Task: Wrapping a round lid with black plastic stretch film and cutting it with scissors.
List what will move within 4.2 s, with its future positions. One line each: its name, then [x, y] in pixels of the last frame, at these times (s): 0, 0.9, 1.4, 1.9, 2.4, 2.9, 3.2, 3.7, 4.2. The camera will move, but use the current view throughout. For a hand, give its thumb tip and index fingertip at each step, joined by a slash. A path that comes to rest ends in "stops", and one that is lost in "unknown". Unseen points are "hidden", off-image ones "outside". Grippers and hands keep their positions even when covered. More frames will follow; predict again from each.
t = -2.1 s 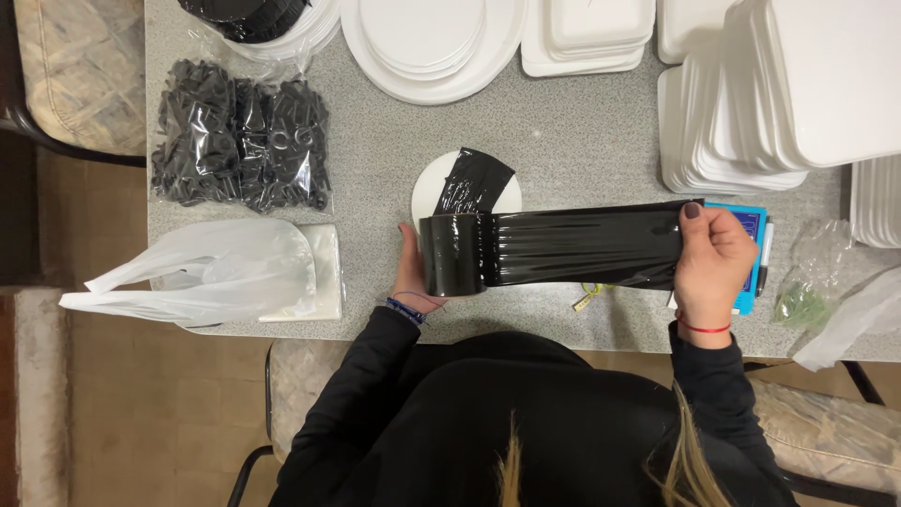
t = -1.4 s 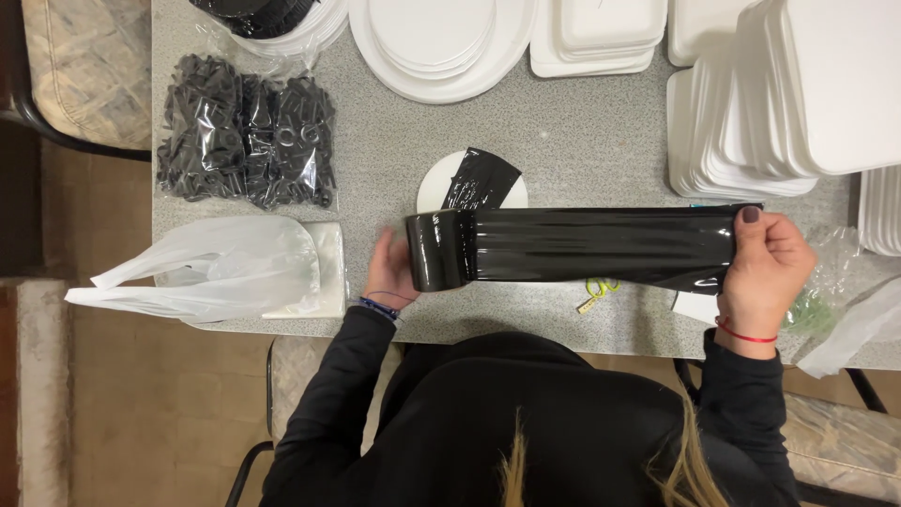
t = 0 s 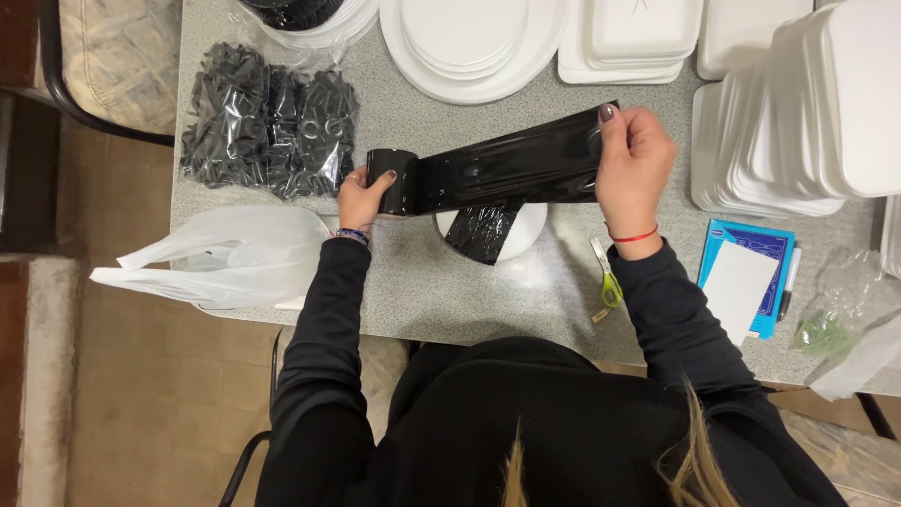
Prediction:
round white foam lid stack with black film: [490, 225] [490, 225] [490, 225] [494, 255] [440, 345] [473, 190] [480, 176] [416, 158] [540, 172]
left hand: [391, 174]/[385, 165] [379, 173]/[367, 167] [468, 237]/[434, 230] [482, 241]/[452, 234] [420, 316]/[383, 264] [420, 191]/[438, 175] [406, 192]/[423, 173] [350, 192]/[370, 168] [446, 193]/[469, 184]
right hand: [608, 107]/[608, 136] [600, 100]/[599, 127] [591, 84]/[594, 113] [593, 85]/[596, 114] [606, 90]/[605, 115] [649, 173]/[639, 197] [657, 188]/[645, 200] stops

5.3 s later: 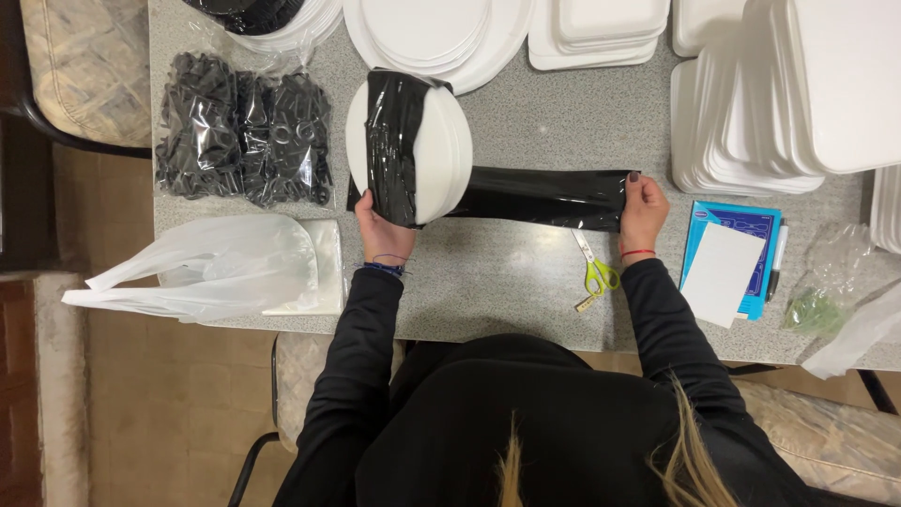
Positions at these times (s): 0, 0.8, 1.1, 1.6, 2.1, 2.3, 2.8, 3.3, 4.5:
round white foam lid stack with black film: [408, 148] [366, 152] [365, 148] [386, 151] [438, 165] [433, 168] [410, 181] [391, 176] [476, 194]
left hand: [366, 191]/[390, 166] [325, 191]/[348, 165] [325, 189]/[347, 162] [339, 188]/[364, 164] [385, 191]/[394, 169] [378, 193]/[403, 176] [360, 204]/[386, 188] [344, 202]/[370, 183] [445, 246]/[438, 233]
right hand: [634, 174]/[625, 182] [631, 175]/[623, 182] [638, 178]/[630, 185] [627, 177]/[623, 187] [610, 172]/[608, 179] [610, 171]/[607, 185] [630, 163]/[622, 185] [507, 247]/[509, 216] [510, 153]/[510, 140]

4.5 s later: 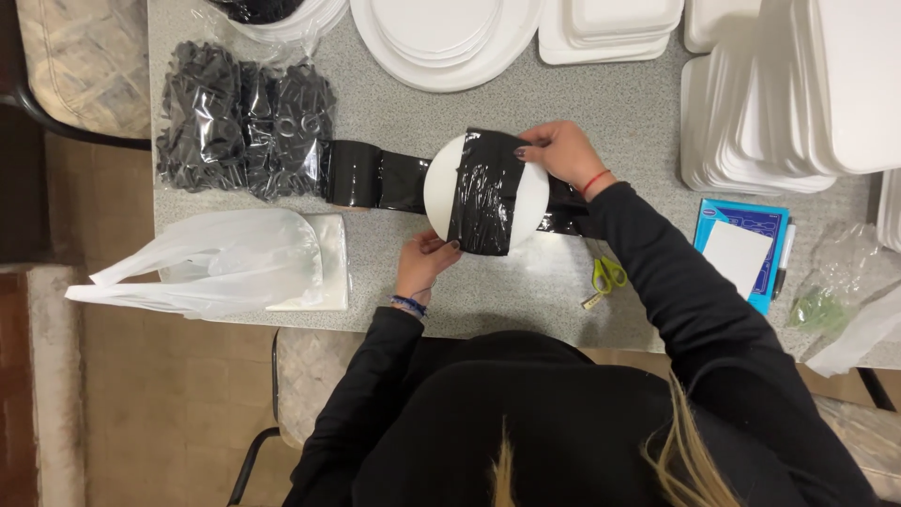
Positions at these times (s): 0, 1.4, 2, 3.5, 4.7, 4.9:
left hand: [453, 244]/[446, 231] [518, 244]/[512, 192] [519, 242]/[509, 190] [518, 240]/[505, 183] [498, 219]/[491, 182] [504, 222]/[515, 186]
right hand: [521, 150]/[521, 136] [621, 212]/[631, 218] [619, 200]/[628, 201] [519, 196]/[526, 193] [521, 177]/[516, 189] [523, 178]/[516, 186]

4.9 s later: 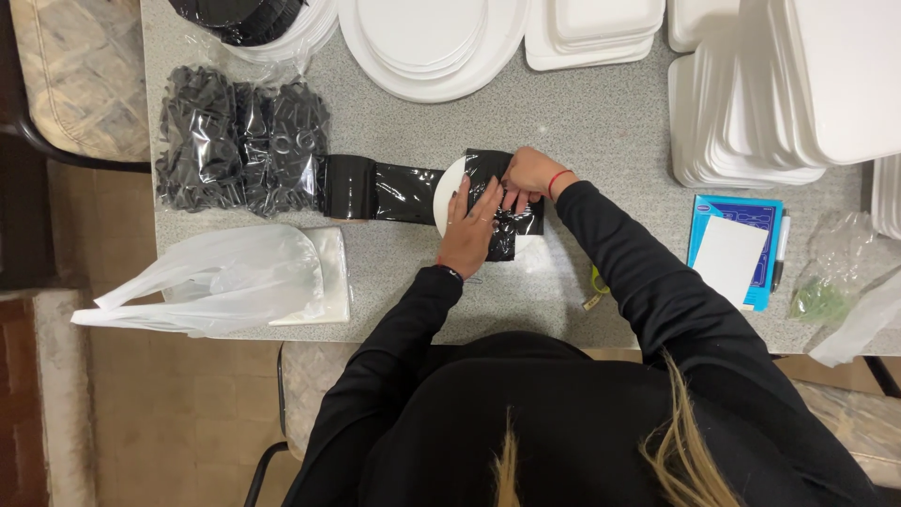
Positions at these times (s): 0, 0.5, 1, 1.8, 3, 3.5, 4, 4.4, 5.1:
roll of black stretch film: [351, 187] [351, 187] [351, 187] [351, 187] [348, 182] [342, 184] [399, 205] [441, 205] [487, 212]
left hand: [492, 224]/[501, 189] [494, 224]/[491, 186] [493, 227]/[493, 188] [494, 226]/[493, 187] [380, 204]/[315, 186] [363, 196]/[318, 192] [388, 218]/[391, 203] [412, 213]/[431, 205] [477, 228]/[458, 191]
right hand: [509, 180]/[503, 189] [569, 183]/[559, 175] [538, 192]/[535, 168] [564, 188]/[558, 206] [499, 254]/[495, 223] [497, 260]/[494, 224] stops

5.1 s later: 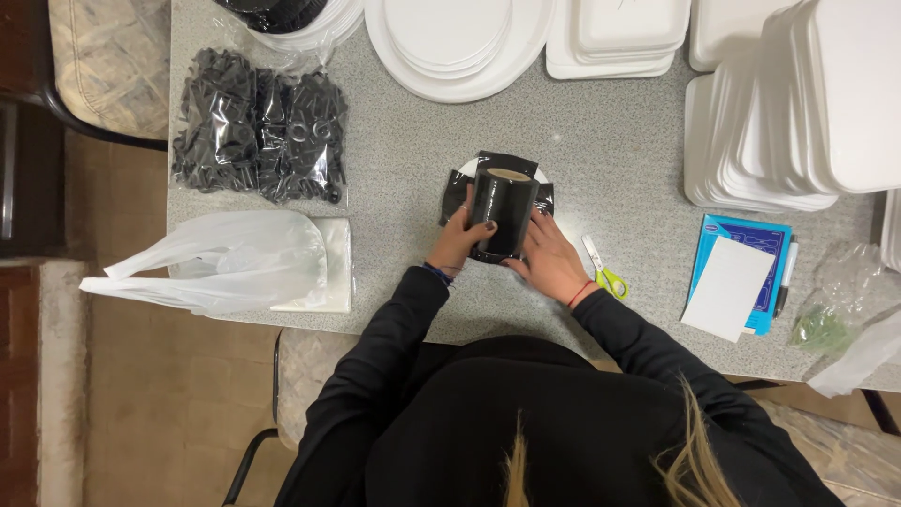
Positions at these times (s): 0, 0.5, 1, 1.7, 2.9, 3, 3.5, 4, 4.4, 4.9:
roll of black stretch film: [501, 211] [513, 218] [513, 223] [582, 250] [607, 272] [611, 272] [637, 265] [664, 239] [668, 235] [616, 279]
round white foam lid stack with black film: [496, 197] [496, 197] [496, 197] [496, 197] [511, 212] [513, 211] [499, 219] [573, 259] [668, 289] [671, 202]
left hand: [491, 226]/[474, 189] [511, 235]/[480, 184] [475, 210]/[487, 184] [503, 222]/[501, 193] [514, 224]/[553, 209] [512, 224]/[555, 205] [506, 222]/[542, 193] [528, 235]/[626, 175] [569, 221]/[647, 133] [585, 136]/[591, 78]
right hand: [506, 265]/[512, 221] [525, 271]/[555, 183] [513, 269]/[534, 189] [572, 298]/[585, 235] [590, 317]/[603, 256] [595, 317]/[606, 254] [622, 310]/[626, 246] [665, 297]/[644, 223] [694, 267]/[652, 188] [649, 238]/[615, 180]

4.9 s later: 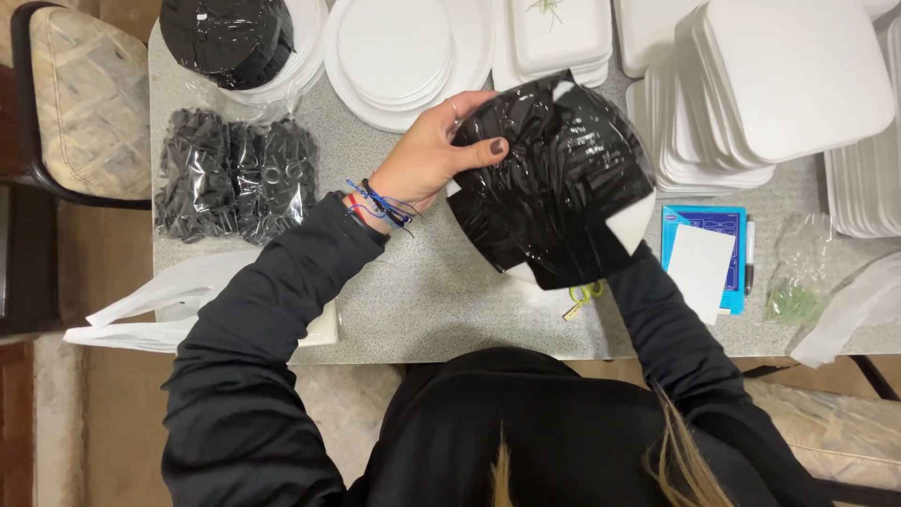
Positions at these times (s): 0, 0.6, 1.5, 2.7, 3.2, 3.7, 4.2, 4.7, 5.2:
roll of black stretch film: [573, 277] [538, 324] [525, 318] [529, 274] [534, 251] [540, 252] [562, 263] [561, 266] [560, 252]
round white foam lid stack with black film: [552, 183] [529, 163] [481, 176] [439, 113] [483, 152] [513, 192] [513, 212] [521, 201] [505, 172]
left hand: [504, 148]/[507, 101] [473, 140]/[466, 101] [446, 157]/[426, 128] [415, 100]/[380, 81] [475, 185]/[436, 151] [463, 233]/[477, 204] [455, 257]/[467, 223] [466, 255]/[472, 223] [446, 233]/[455, 200]
right hand: [599, 236]/[562, 189] [581, 283]/[540, 245] [566, 277]/[510, 258] [569, 244]/[514, 236] [560, 225]/[518, 213] [582, 212]/[535, 192] [589, 226]/[555, 202] [600, 224]/[554, 204] [614, 236]/[559, 189]

